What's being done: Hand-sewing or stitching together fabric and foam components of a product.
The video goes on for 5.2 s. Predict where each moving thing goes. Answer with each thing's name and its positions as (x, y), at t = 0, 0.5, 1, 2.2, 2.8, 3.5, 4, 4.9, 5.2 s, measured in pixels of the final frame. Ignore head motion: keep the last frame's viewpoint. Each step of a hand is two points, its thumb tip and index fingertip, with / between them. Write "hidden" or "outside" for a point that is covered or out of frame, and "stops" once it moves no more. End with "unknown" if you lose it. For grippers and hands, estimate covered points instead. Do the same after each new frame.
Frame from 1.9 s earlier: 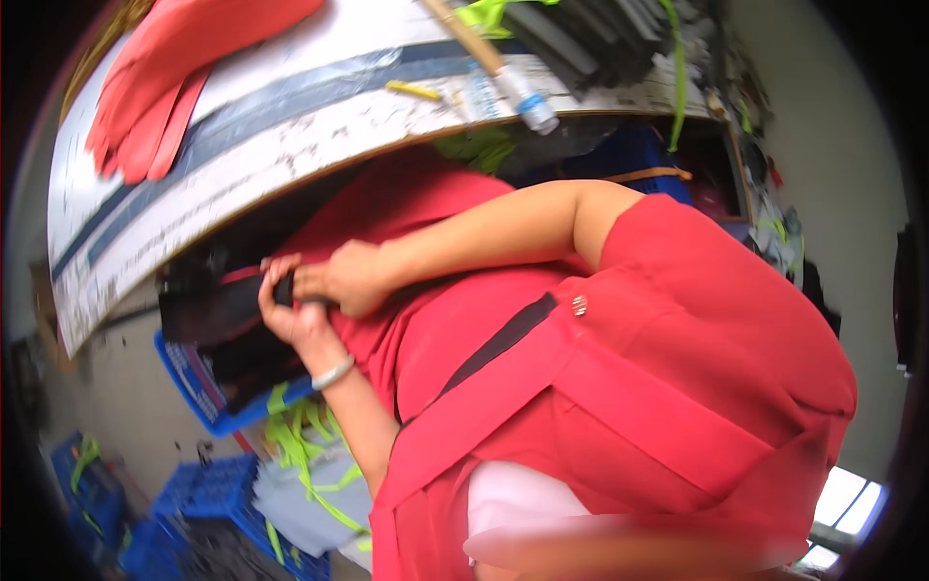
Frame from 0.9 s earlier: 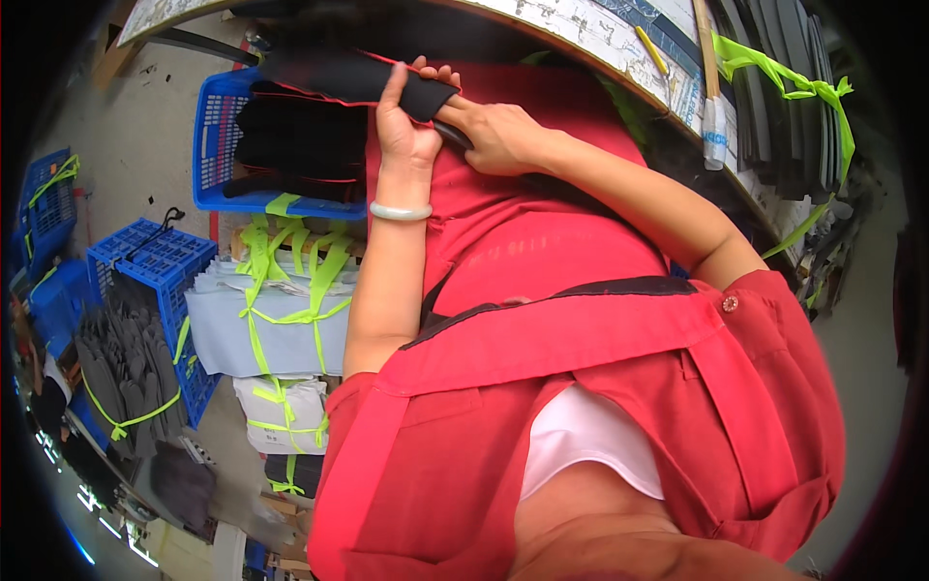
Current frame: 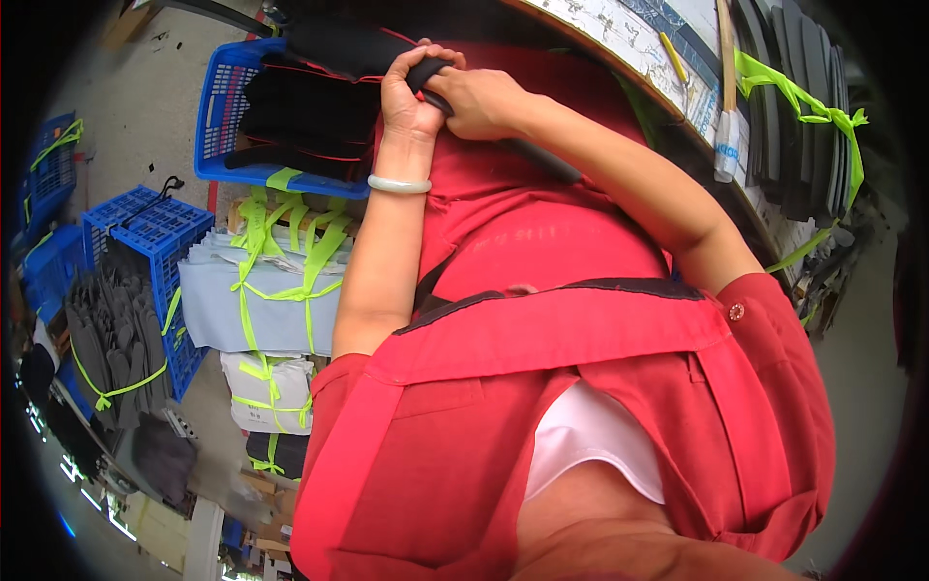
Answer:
black and red fabric strap sleeve: (353, 46) (359, 44) (363, 41) (362, 42) (356, 40) (350, 29) (358, 44) outside outside
gray foam padding strip: (530, 153) (463, 115) (511, 134) (464, 119) (440, 99) (437, 98) hidden hidden hidden
left hand: (421, 50)/(423, 43) (407, 43)/(424, 44) (420, 40)/(443, 43) (409, 42)/(428, 41) (416, 39)/(426, 43) (421, 43)/(429, 40) (403, 54)/(421, 46) (551, 117)/(558, 164) (472, 20)/(496, 33)
right hand: (458, 111)/(435, 92) (479, 124)/(444, 93) (461, 104)/(424, 75) (478, 124)/(444, 93) (458, 113)/(445, 95) (457, 90)/(427, 79) (474, 113)/(440, 106) outside outside

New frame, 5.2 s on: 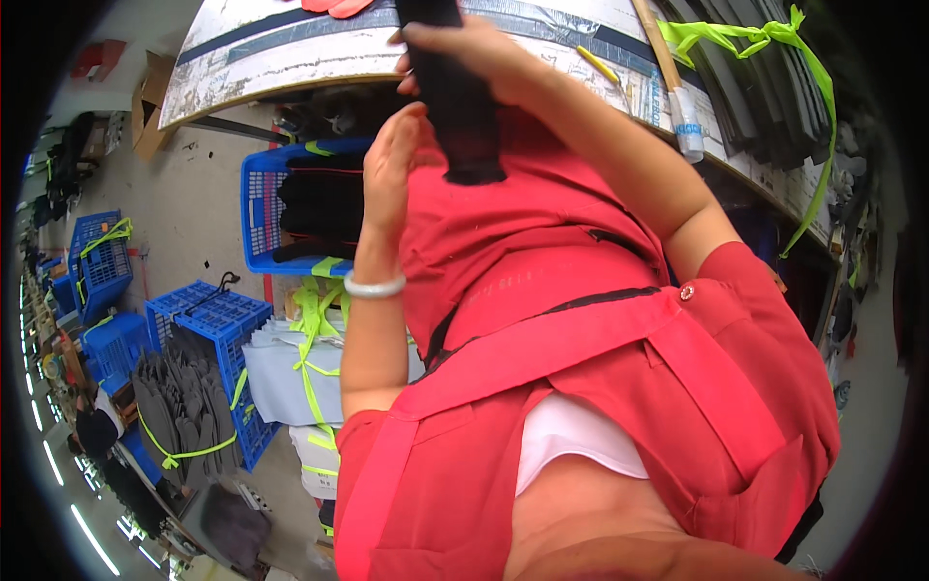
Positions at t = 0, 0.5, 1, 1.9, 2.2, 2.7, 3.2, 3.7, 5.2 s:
black and red fabric strap sleeve: (443, 65) (363, 107) (327, 177) (325, 198) (329, 214) (296, 202) (416, 299) (426, 306) (421, 289)
left hand: (399, 115)/(428, 115) (429, 145)/(429, 130) (390, 170)/(396, 164) (363, 185)/(362, 182) (309, 188)/(314, 183) (258, 165)/(253, 162) (417, 206)/(425, 201) (435, 214)/(437, 216) (424, 201)/(434, 184)
right hand: (408, 34)/(397, 50) (365, 114)/(362, 112) (451, 178)/(417, 163) (422, 220)/(434, 211) (439, 234)/(451, 224) (417, 192)/(415, 176) (363, 179)/(362, 161) (398, 196)/(400, 186) (551, 39)/(560, 35)

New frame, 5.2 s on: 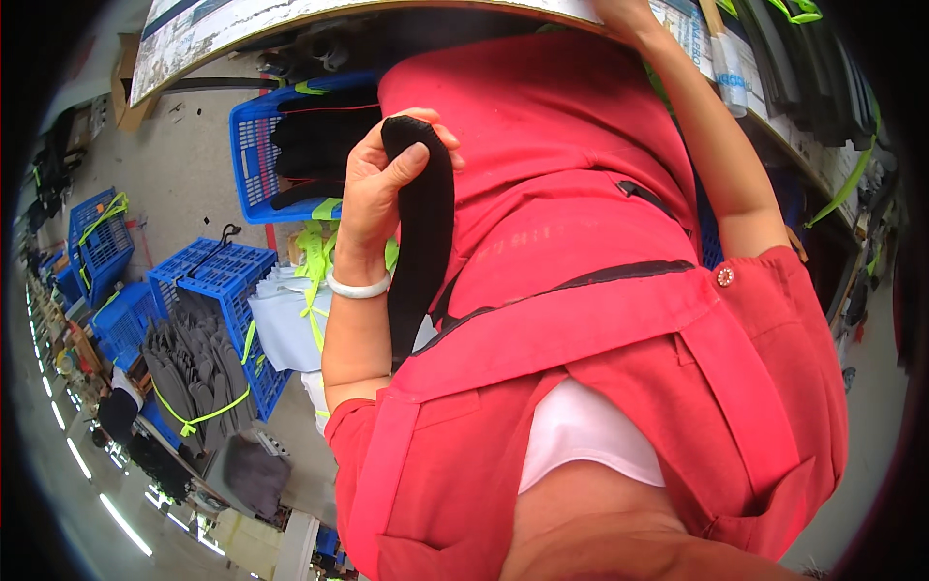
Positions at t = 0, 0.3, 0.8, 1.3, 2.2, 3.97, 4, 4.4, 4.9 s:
black and red fabric strap sleeve: (422, 250) (422, 248) (426, 251) (403, 254) (416, 252) (409, 260) (412, 258) (331, 160) (298, 147)
yellow-handled needle awl: hidden (489, 125) (477, 148) (492, 153) (491, 170) (490, 133) (489, 139) (518, 133) (502, 152)
left hand: (422, 147)/(434, 125) (392, 151)/(404, 130) (406, 152)/(413, 138) (382, 163)/(388, 142) (425, 163)/(426, 150) (461, 165)/(449, 133) (465, 162)/(450, 125) (455, 199)/(464, 199) (421, 172)/(415, 151)
right hand: outside (460, 133)/(455, 127) (436, 147)/(441, 162) (459, 161)/(472, 169) (443, 143)/(444, 169) (453, 157)/(465, 146) (450, 157)/(462, 144) (454, 127)/(462, 125) (468, 157)/(472, 150)

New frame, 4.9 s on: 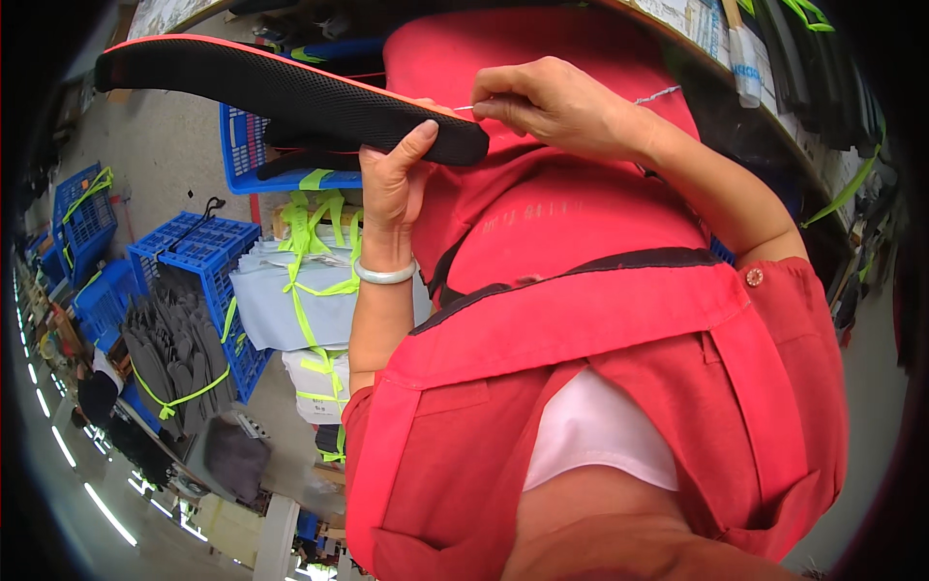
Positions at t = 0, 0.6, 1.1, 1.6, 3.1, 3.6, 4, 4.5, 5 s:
black and red fabric strap sleeve: (298, 90) (298, 95) (282, 101) (305, 91) (310, 102) (293, 103) (288, 109) (318, 102) (301, 119)
yellow-handled needle awl: (523, 109) (529, 122) (530, 101) (514, 140) (517, 125) (514, 143) (533, 106) (519, 122) (577, 43)
left hand: (431, 125)/(424, 103) (425, 119)/(417, 91) (420, 136)/(415, 108) (446, 153)/(433, 120) (415, 132)/(402, 92) (433, 141)/(412, 101) (422, 124)/(400, 92) (415, 118)/(404, 94) (420, 100)/(413, 83)
right hand: (486, 110)/(489, 105) (476, 97)/(475, 120) (496, 103)/(501, 105) (474, 145)/(484, 152) (471, 121)/(468, 136) (470, 136)/(466, 131) (491, 98)/(492, 113) (477, 123)/(478, 124) outside

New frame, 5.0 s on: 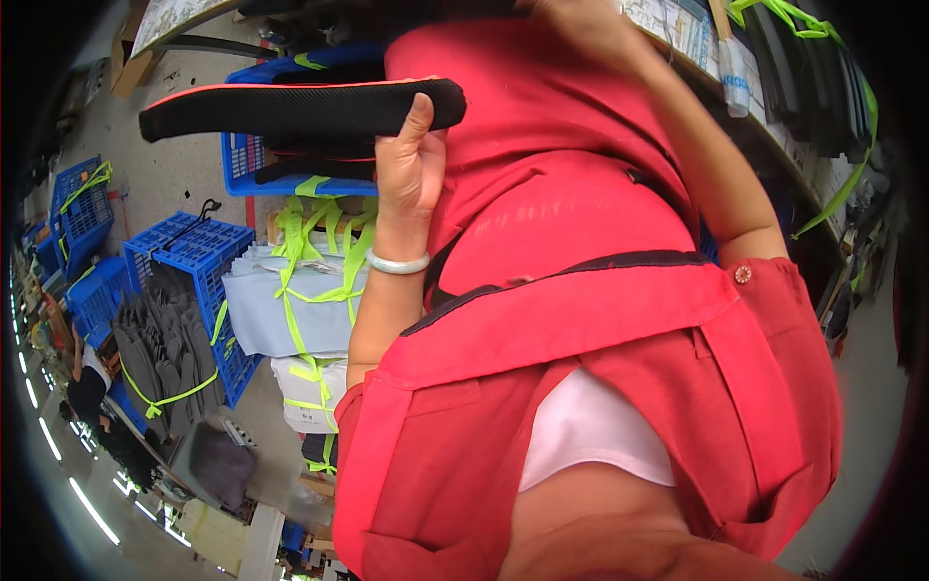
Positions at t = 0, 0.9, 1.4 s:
black and red fabric strap sleeve: (305, 110) (331, 91) (344, 97)
yellow-handled needle awl: (574, 47) outside outside
left hand: (421, 99)/(416, 84) (410, 73)/(411, 68) (409, 75)/(391, 65)
right hand: (518, 1)/(518, 2) (459, 80)/(476, 82) (454, 66)/(466, 65)

